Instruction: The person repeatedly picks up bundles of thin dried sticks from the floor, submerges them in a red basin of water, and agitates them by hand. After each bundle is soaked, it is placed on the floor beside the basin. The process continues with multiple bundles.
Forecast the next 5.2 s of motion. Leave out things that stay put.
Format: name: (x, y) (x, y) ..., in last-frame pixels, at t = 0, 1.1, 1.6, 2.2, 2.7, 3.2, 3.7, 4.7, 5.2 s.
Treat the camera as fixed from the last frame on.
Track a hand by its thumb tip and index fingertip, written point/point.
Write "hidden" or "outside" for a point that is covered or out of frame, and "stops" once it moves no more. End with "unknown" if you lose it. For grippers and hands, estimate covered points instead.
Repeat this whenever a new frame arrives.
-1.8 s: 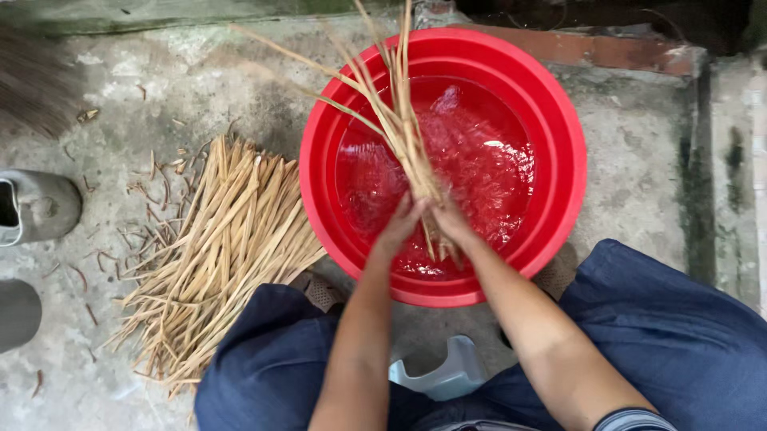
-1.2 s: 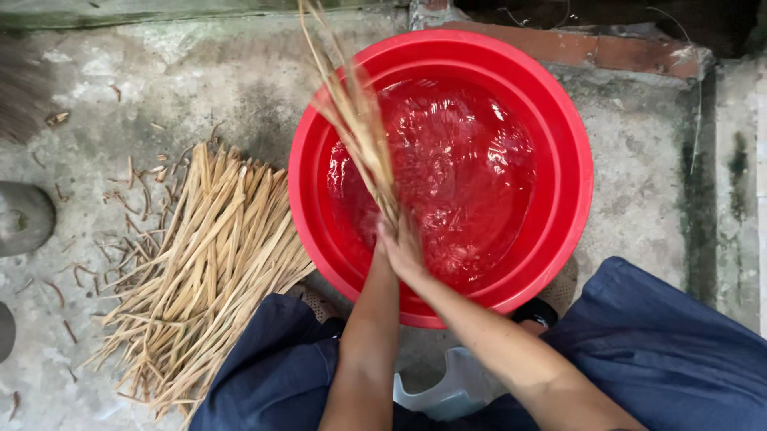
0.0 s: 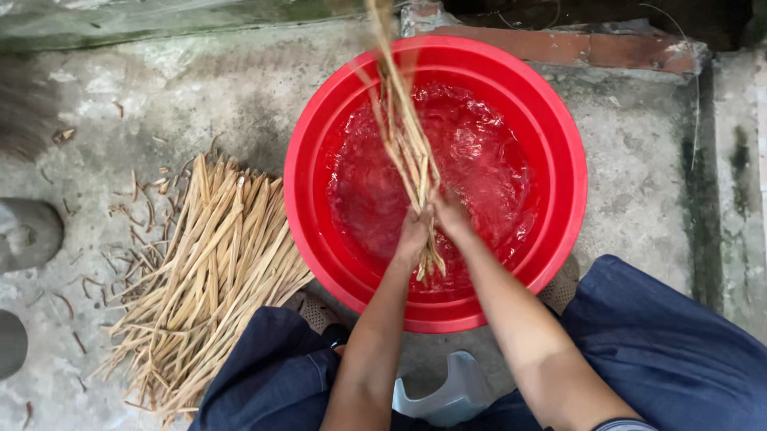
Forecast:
bundle of dried straw sticks: (410, 150) (396, 188) (412, 190) (410, 235) (409, 252) (429, 255) (450, 241) (388, 155) (381, 153)
left hand: (430, 204)/(436, 202) (409, 192)/(433, 190) (427, 198)/(430, 200) (410, 189)/(422, 183) (407, 183)/(427, 184) (432, 209)/(438, 212) (467, 194)/(471, 192) (375, 209)/(387, 191) (386, 196)/(402, 187)
right hand: (433, 176)/(426, 196) (403, 202)/(397, 201) (438, 181)/(438, 185) (388, 193)/(390, 184) (391, 205)/(381, 197) (451, 175)/(450, 184) (486, 119)/(474, 119) (392, 216)/(387, 206) (373, 220)/(368, 205)

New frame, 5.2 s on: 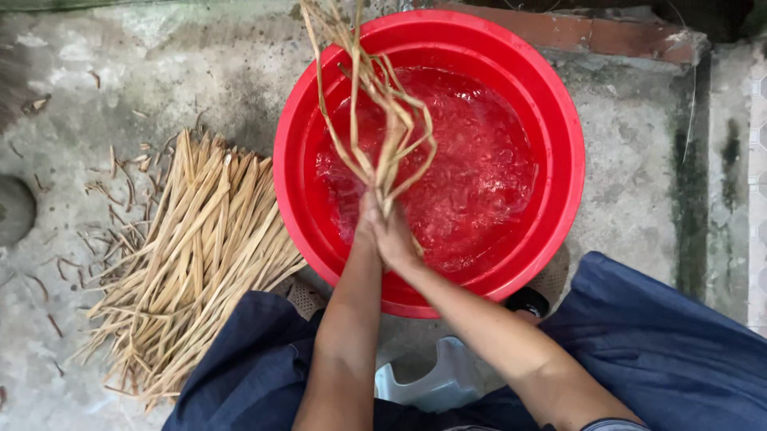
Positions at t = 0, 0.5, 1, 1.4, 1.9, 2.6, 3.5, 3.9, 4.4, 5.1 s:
bundle of dried straw sticks: (383, 126) (401, 145) (394, 149) (422, 164) (408, 157) (433, 181) (425, 146) (425, 152) (416, 140) (422, 167)
left hand: (387, 172)/(403, 163) (417, 201)/(403, 198) (425, 199)/(434, 196) (460, 239)/(453, 234) (353, 218)/(355, 206) (371, 257)/(383, 238) (389, 211)/(390, 210) (412, 238)/(398, 210) (421, 226)/(424, 227) (364, 232)/(364, 226)
right hand: (374, 195)/(369, 180) (436, 183)/(430, 190) (416, 191)/(397, 206) (413, 200)/(414, 190) (508, 124)/(463, 131) (533, 121)/(503, 120) (462, 141)/(444, 143) (402, 195)/(405, 202) (389, 193)/(389, 193) (502, 130)/(468, 130)

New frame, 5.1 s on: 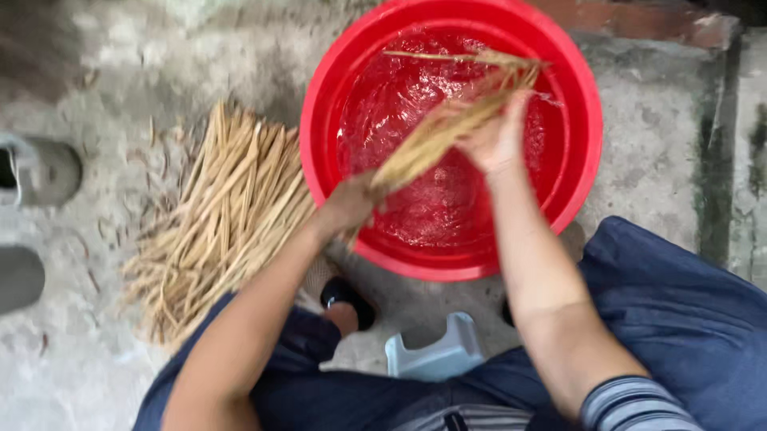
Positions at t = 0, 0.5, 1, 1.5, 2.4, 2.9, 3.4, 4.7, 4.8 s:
bundle of dried straw sticks: (443, 132) (475, 181) (431, 124) (435, 113) (433, 122) (431, 115) (464, 175) (480, 205) (479, 198)
left hand: (385, 191)/(385, 189) (439, 243)/(425, 260) (395, 191)/(389, 198) (442, 210)/(443, 209) (452, 203)/(448, 205) (440, 195)/(442, 214) (411, 245)/(415, 238) (439, 282)/(429, 289) (429, 283)/(421, 289)
right hand: (523, 96)/(490, 100) (511, 114)/(515, 105) (413, 150)/(404, 160) (457, 146)/(443, 150) (446, 161)/(441, 169) (409, 178)/(427, 165) (558, 85)/(541, 92) (505, 109)/(493, 105) (542, 91)/(527, 90)

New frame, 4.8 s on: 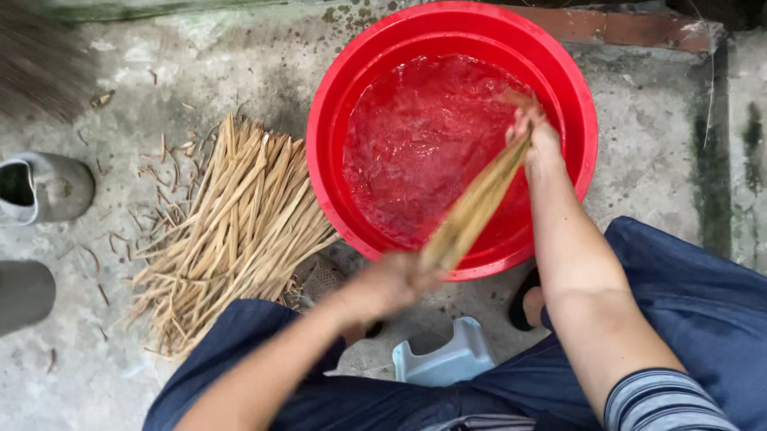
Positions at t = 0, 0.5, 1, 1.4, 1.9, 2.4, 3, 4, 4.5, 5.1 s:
bundle of dried straw sticks: (482, 198) (437, 143) (411, 133) (475, 189) (432, 163) (457, 134) (473, 134) (443, 135) (478, 144) (720, 181)
left hand: (437, 278)/(429, 285) (434, 250)/(439, 248) (400, 206)/(398, 221) (437, 283)/(435, 288) (449, 251)/(447, 250) (402, 171)/(398, 161) (476, 209)/(473, 219) (429, 164)/(437, 171) (344, 88)/(349, 92) (725, 47)/outside
right hand: (539, 96)/(524, 95) (424, 156)/(419, 144) (387, 171)/(377, 168) (513, 103)/(500, 101) (417, 166)/(415, 163) (496, 142)/(491, 144) (452, 148)/(452, 145) (422, 207)/(415, 198) (636, 185)/(633, 177) (648, 210)/(637, 213)

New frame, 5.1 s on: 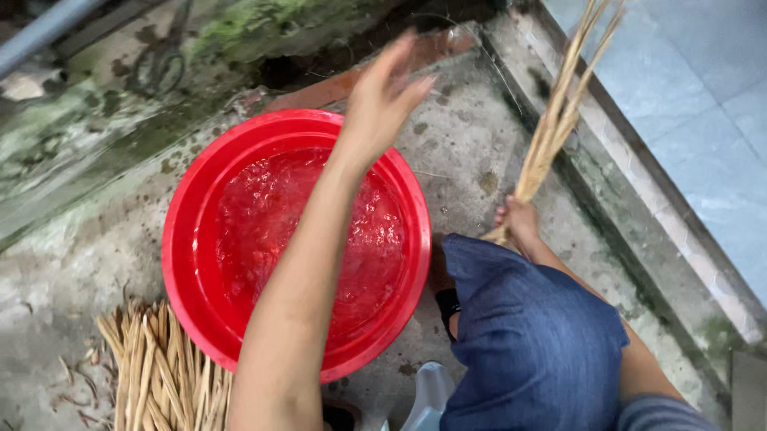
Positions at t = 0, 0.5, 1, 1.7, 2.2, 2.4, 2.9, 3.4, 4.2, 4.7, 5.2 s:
bundle of dried straw sticks: (551, 132) (545, 128) (536, 139) stops
bundle of dried straw sticks: hidden hidden hidden hidden hidden hidden hidden hidden (143, 402) (96, 396) (61, 347)
thin white string: hidden hidden (425, 7) (346, 28) (244, 86) (166, 128) (64, 159) hidden hidden hidden hidden
left hand: (422, 85)/(405, 44) (245, 242)/(237, 224) (211, 292)/(157, 283) (212, 308)/(160, 301) (213, 298)/(159, 284) (211, 289)/(157, 272) (205, 280)/(150, 263) (168, 274)/(141, 267) (170, 380)/(141, 374) (129, 392)/(106, 399) (162, 306)/(165, 295)
right hand: (508, 188)/(503, 194) (508, 163)/(506, 163) (449, 29)/(457, 22) (364, 60)/(365, 59) (279, 124)/(286, 127) (206, 148)/(208, 149) (108, 159)/(104, 153) (136, 193)/(118, 178) (314, 268)/(308, 266) (310, 270)/(304, 268) (235, 309)/(207, 250)

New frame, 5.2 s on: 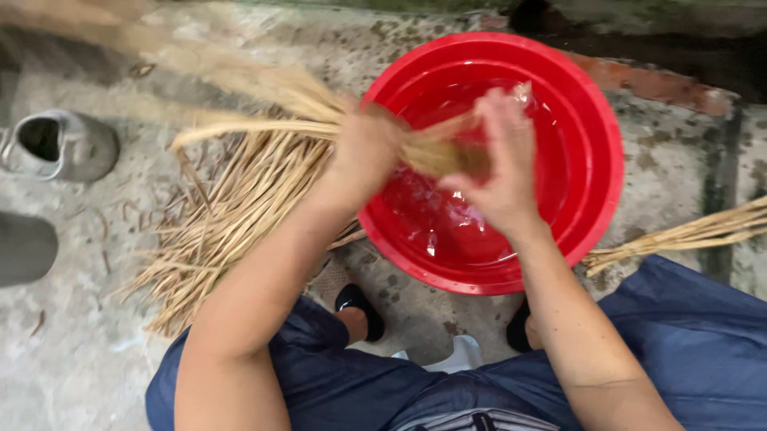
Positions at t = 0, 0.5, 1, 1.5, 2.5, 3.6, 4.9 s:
bundle of dried straw sticks: (306, 110) (477, 118) (456, 134) (453, 125) (431, 127) (472, 156) (461, 179)
left hand: (386, 137)/(391, 131) (444, 190)/(429, 172) (450, 183)/(441, 196) (451, 174)/(469, 179) (443, 187)/(459, 194) (487, 259)/(481, 252) (472, 212)/(467, 217)
right hand: (451, 181)/(482, 120) (486, 190)/(487, 190) (469, 183)/(470, 186) (456, 179)/(450, 174) (454, 186)/(449, 181) (472, 195)/(473, 197) (472, 169)/(481, 167)

